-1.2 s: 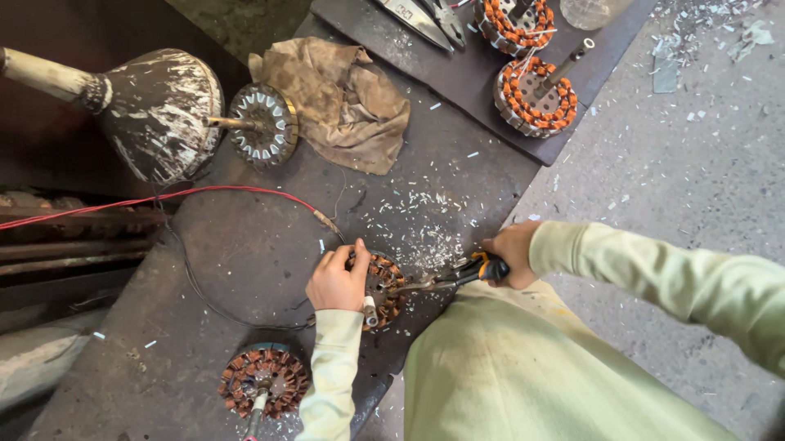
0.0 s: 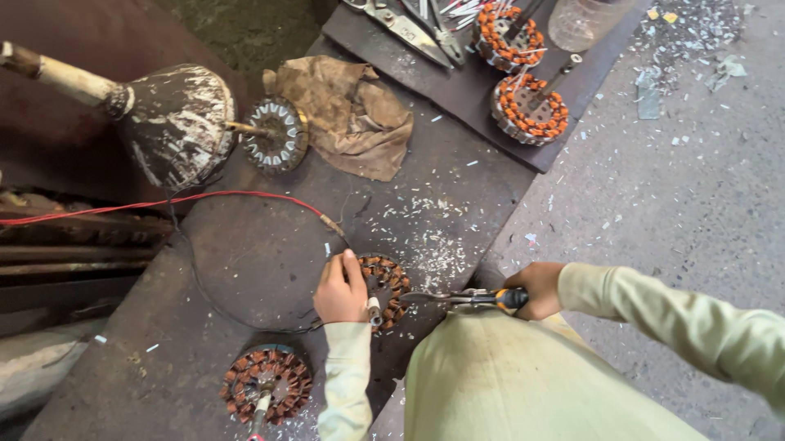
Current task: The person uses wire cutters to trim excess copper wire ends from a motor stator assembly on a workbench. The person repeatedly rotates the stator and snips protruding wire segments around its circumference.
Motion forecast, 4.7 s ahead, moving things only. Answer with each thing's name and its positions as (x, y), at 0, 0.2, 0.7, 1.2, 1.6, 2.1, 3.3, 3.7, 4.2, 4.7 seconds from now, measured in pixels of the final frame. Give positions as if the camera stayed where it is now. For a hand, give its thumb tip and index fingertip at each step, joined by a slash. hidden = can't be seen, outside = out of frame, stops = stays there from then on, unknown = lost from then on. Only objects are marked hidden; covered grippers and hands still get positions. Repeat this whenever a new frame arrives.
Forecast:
copper-wound motor stator with shaft: (377, 293) (376, 292) (376, 293) (368, 308) (370, 310) (368, 310) (372, 302) (374, 301) (375, 298) (379, 283)
black and orange wire cutters: (472, 298) (480, 290) (469, 289) (452, 317) (464, 311) (448, 303) (449, 311) (446, 304) (445, 308) (448, 293)
left hand: (347, 254)/(349, 257) (346, 256)/(349, 262) (349, 256)/(355, 263) (327, 286)/(333, 290) (326, 290)/(332, 294) (331, 281)/(335, 292) (334, 272)/(332, 276) (337, 269)/(336, 272) (335, 270)/(337, 275) (344, 242)/(344, 251)
right hand: (516, 318)/(507, 300) (530, 313)/(527, 301) (517, 298)/(498, 277) (499, 321)/(484, 300) (509, 319)/(489, 292) (502, 300)/(497, 286) (491, 321)/(481, 294) (484, 319)/(476, 275) (487, 323)/(483, 295) (489, 313)/(480, 275)

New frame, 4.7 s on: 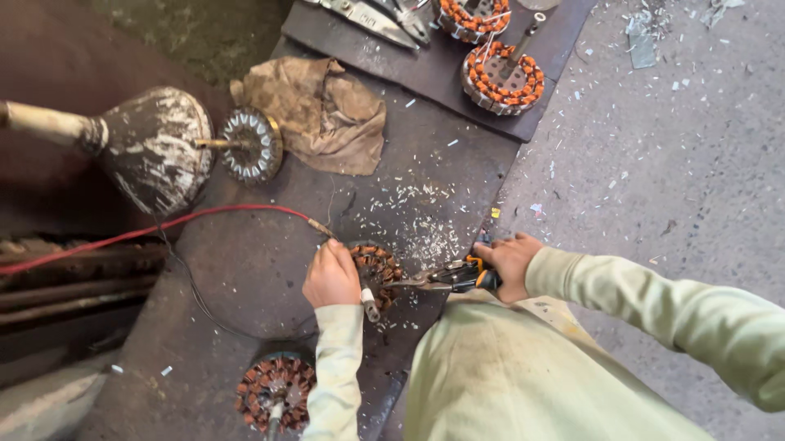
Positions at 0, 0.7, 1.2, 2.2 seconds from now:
copper-wound motor stator with shaft: (373, 278) (362, 286) (368, 286) (349, 291)
black and orange wire cutters: (451, 277) (465, 282) (464, 264) (444, 254)
left hand: (337, 241)/(339, 250) (334, 302)/(336, 295) (369, 313)/(372, 308) (482, 222)/(455, 229)
right hand: (495, 291)/(482, 254) (487, 305)/(479, 265) (488, 281)/(458, 239) (497, 266)/(457, 242)

